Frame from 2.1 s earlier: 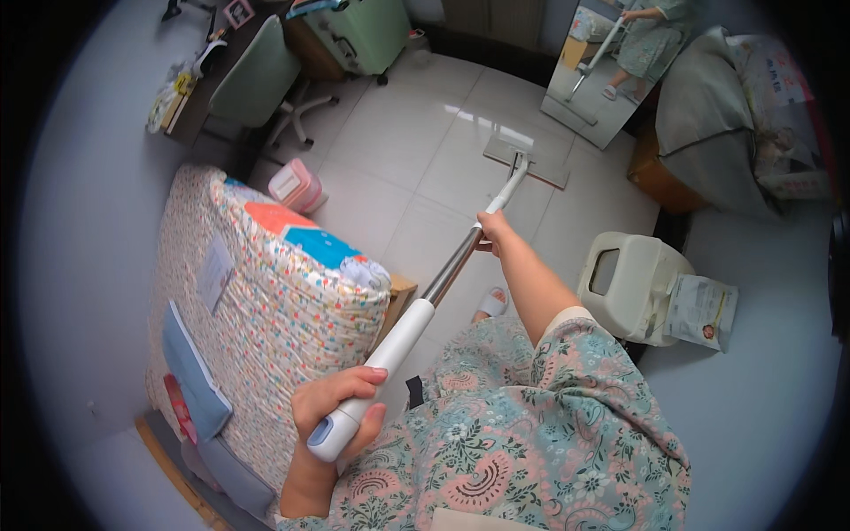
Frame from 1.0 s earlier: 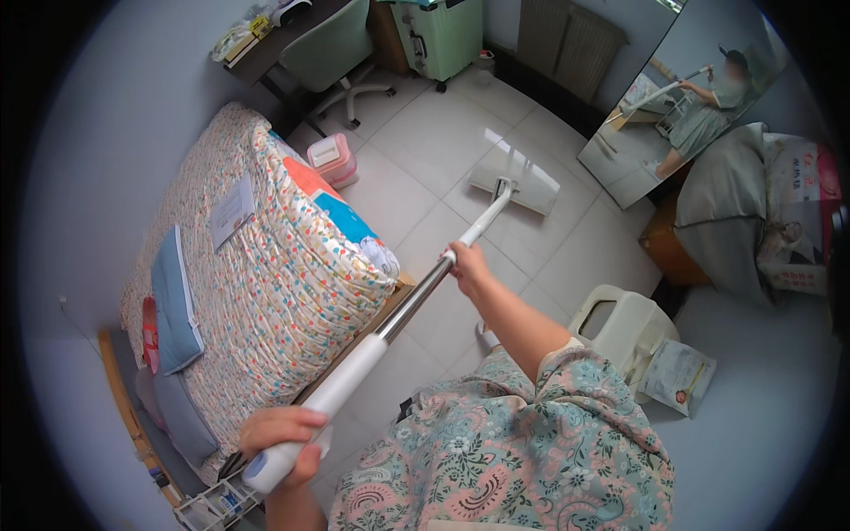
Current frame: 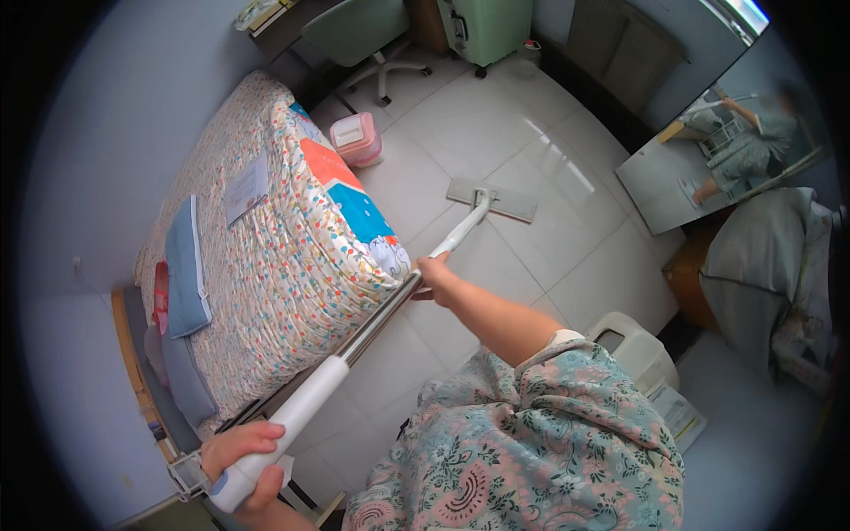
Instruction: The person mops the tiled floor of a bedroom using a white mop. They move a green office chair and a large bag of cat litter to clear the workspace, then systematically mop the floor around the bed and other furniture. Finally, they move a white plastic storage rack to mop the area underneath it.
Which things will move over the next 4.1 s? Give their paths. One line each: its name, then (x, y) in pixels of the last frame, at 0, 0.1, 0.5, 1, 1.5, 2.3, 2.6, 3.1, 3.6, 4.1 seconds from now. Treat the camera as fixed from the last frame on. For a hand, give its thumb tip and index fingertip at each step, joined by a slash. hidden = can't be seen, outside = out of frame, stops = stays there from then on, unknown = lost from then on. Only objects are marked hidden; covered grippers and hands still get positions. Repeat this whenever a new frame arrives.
white flat mop: (413, 280) (397, 299) (395, 318) (390, 408) (344, 432) (331, 316) (406, 309) (514, 389) (419, 468) (394, 487)
white tissue: (284, 470) (284, 491) (314, 522) outside outside (215, 464) (238, 450) (238, 485) (239, 514) outside
left hand: (280, 468)/(263, 442) (268, 492)/(251, 465) (272, 520)/(262, 501) outside/(241, 529) outside/(222, 528) (160, 444)/(167, 438) (176, 430)/(184, 420) outside/(341, 530) outside outside
right hand: (419, 259)/(445, 253) (398, 278)/(430, 267) (393, 299)/(421, 273) (399, 374)/(432, 349) (368, 381)/(405, 359) (338, 284)/(368, 277) (402, 281)/(439, 279) (511, 322)/(518, 320) (456, 391)/(458, 389) (418, 423)/(413, 416)

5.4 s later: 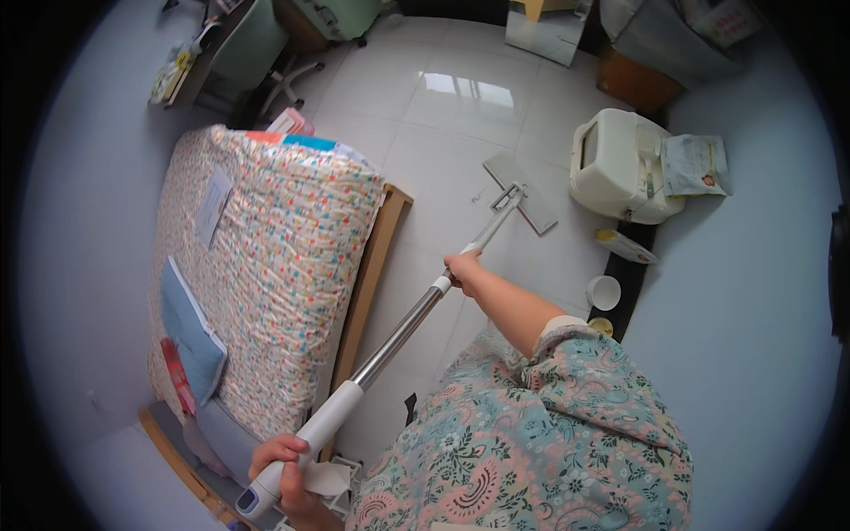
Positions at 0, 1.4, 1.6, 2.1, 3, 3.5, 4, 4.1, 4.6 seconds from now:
white flat mop: (440, 287) (382, 263) (380, 318) (380, 473) (468, 378) (458, 405) (370, 503) (372, 505) (480, 434)
white tissue: (327, 478) (338, 461) (342, 507) outside hidden hidden hidden hidden hidden
left hand: (291, 468)/(286, 456) (324, 446)/(314, 430) (323, 497)/(319, 482) outside outside/(378, 524) outside outside outside outside
right hand: (446, 262)/(482, 254) (399, 247)/(413, 219) (400, 289)/(414, 256) (396, 427)/(407, 395) (484, 318)/(495, 304) (472, 348)/(500, 324) (384, 452)/(413, 428) (383, 453)/(411, 429) (476, 367)/(503, 343)

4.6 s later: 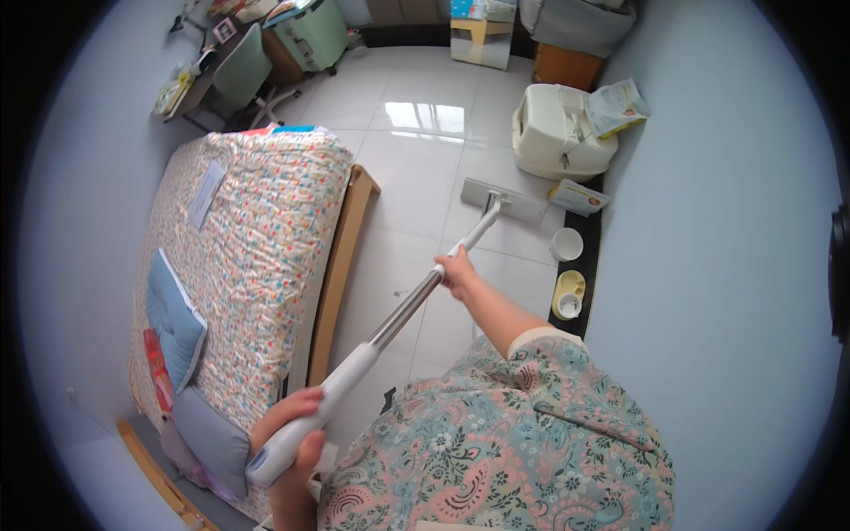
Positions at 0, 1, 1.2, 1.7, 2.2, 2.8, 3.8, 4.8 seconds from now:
white flat mop: (436, 273) (472, 227) (483, 225) (510, 226) (490, 249) (429, 314) (412, 314) (477, 311)
white tissue: hidden (350, 338) (364, 328) hidden hidden hidden (211, 449) hidden
left hand: (322, 440)/(308, 409) (338, 294)/(336, 278) (354, 281)/(353, 265) (435, 318)/(428, 286) (399, 379)/(396, 343) (275, 460)/(272, 429) (184, 455)/(173, 416) (354, 475)/(361, 445)
right hand: (434, 261)/(458, 247) (465, 228)/(485, 221) (477, 226)/(496, 220) (498, 225)/(516, 222) (476, 243)/(494, 239) (431, 295)/(455, 291) (408, 293)/(438, 291) (466, 292)/(486, 285)

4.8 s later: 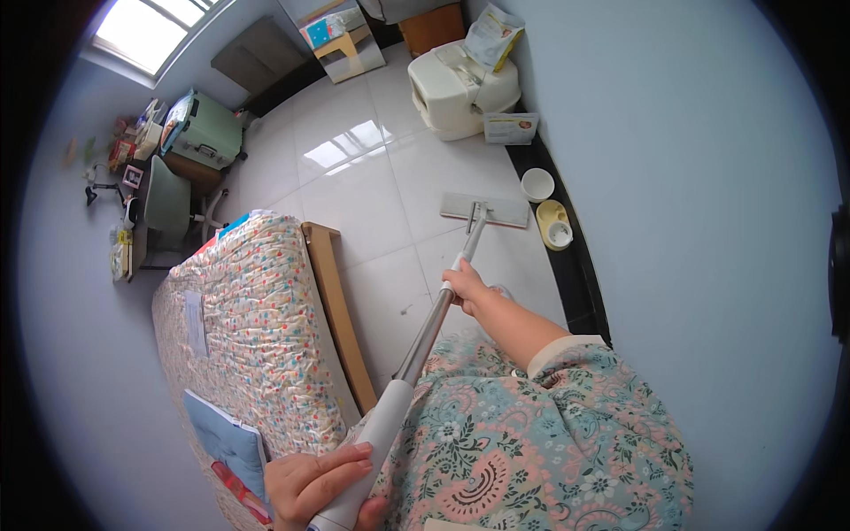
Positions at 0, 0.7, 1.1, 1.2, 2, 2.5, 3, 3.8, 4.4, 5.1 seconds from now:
white flat mop: (446, 291) (420, 384) (489, 368) (496, 356) (534, 312) (491, 335) (523, 343) (566, 413) (544, 400) (625, 489)
white tissue: hidden hidden hidden hidden hidden hidden hidden (479, 463) (385, 469) (617, 515)
left hand: (372, 492)/(358, 463) (239, 527)/(228, 501) (295, 472)/(302, 448) (314, 474)/(321, 449) (401, 458)/(393, 424) (336, 505)/(313, 482) outside/(311, 493) (494, 454)/(500, 437) (394, 464)/(392, 414) (632, 500)/(636, 497)
right hand: (443, 277)/(462, 260) (439, 347)/(458, 334) (497, 334)/(520, 333) (501, 326)/(524, 324) (522, 292)/(541, 292) (471, 314)/(500, 311) (504, 313)/(526, 312) (563, 384)/(570, 386) (535, 358)/(545, 375) (612, 468)/(606, 475)

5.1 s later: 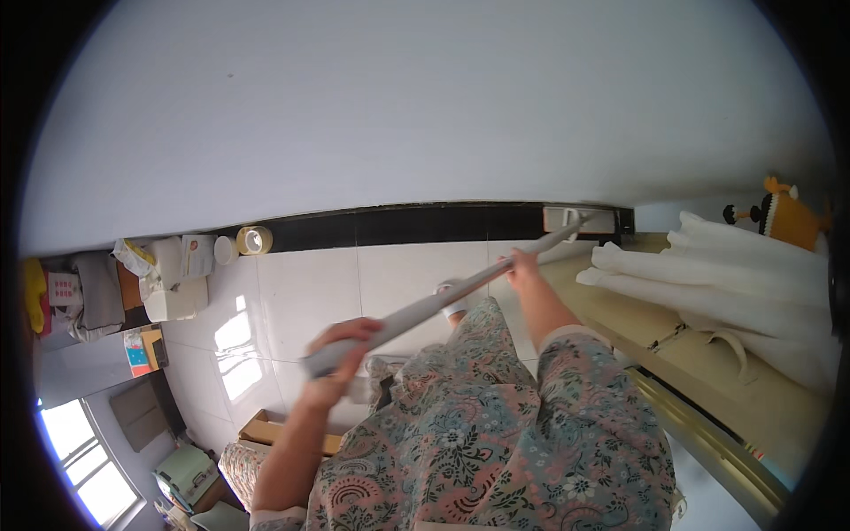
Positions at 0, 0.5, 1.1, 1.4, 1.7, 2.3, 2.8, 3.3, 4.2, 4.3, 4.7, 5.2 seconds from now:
white flat mop: (499, 267) (431, 279) (367, 278) (532, 251) (506, 271) (319, 422) (268, 471) (235, 472) (257, 488) (252, 485) (272, 476) (384, 527)
white tissue: (359, 389) (270, 428) (193, 422) (399, 372) (343, 414) hidden hidden hidden outside outside hidden hidden
left hand: (360, 347)/(359, 337) (225, 389)/(225, 383) (130, 371)/(140, 373) (396, 318)/(396, 301) (343, 396)/(340, 366) outside outside outside outside outside outside outside
right hand: (506, 251)/(529, 253) (432, 267)/(469, 264) (370, 266)/(414, 260) (523, 241)/(545, 242) (500, 260)/(526, 261) (338, 374)/(342, 373) (287, 433)/(308, 405) (261, 430)/(268, 404) (286, 464)/(289, 428) (282, 457)/(279, 425) (294, 428)/(293, 420) (398, 476)/(388, 460)

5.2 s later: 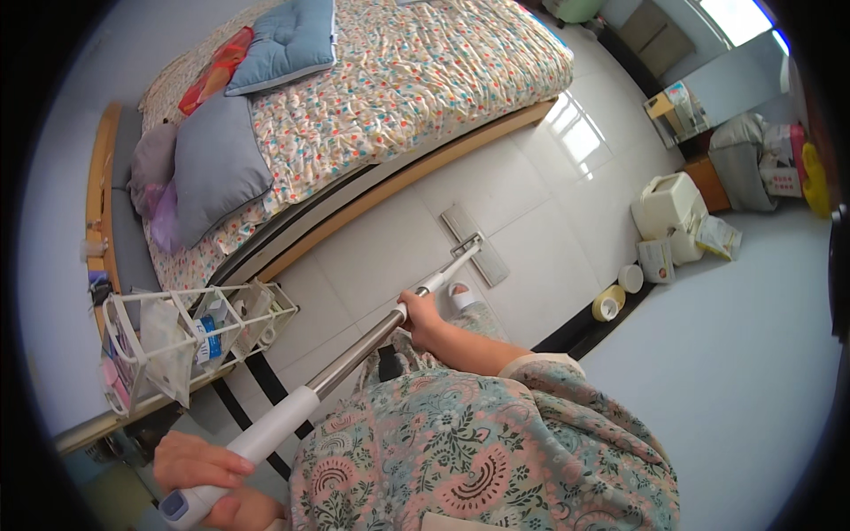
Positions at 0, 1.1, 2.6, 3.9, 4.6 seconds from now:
white flat mop: (398, 315) (496, 183) (381, 319) (379, 292) (395, 267)
white tissue: hidden hidden hidden (274, 436) (314, 433)
left hand: (238, 500)/(227, 480) (450, 264)/(450, 237) (319, 383)/(319, 381) (268, 430)/(259, 416) (311, 400)/(300, 386)
right hand: (400, 296)/(417, 292) (492, 190)/(497, 192) (411, 262)/(405, 272) (396, 272)/(397, 278) (409, 245)/(412, 249)

